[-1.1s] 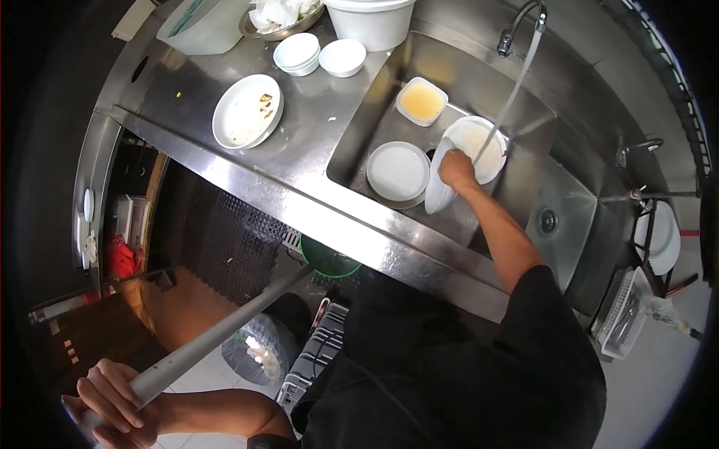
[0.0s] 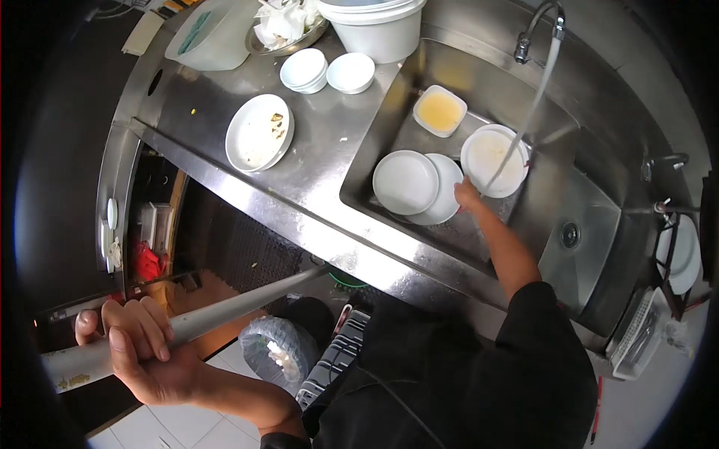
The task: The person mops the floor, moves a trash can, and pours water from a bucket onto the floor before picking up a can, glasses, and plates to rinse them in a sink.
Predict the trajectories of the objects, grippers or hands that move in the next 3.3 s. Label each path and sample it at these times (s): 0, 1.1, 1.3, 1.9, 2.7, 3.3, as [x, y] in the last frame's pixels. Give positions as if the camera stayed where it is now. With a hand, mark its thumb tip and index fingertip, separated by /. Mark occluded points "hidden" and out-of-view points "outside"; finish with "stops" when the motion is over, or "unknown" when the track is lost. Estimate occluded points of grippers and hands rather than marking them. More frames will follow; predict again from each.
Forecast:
mop with long gray handle: [213, 315] [171, 359] [173, 374] [177, 365] stops
white shallow bowl with food scraps: [258, 132] [251, 136] [284, 160] [474, 158] [390, 209] [366, 222]
left hand: [114, 336]/[91, 306] [123, 362]/[92, 337] [125, 378]/[97, 352] [121, 370]/[97, 344] [127, 383]/[103, 361] [123, 380]/[102, 359]
right hand: [453, 185]/[463, 181] [279, 130]/[296, 118] [333, 143]/[337, 129] [510, 143]/[508, 141] [445, 180]/[448, 174] [515, 128]/[512, 130]

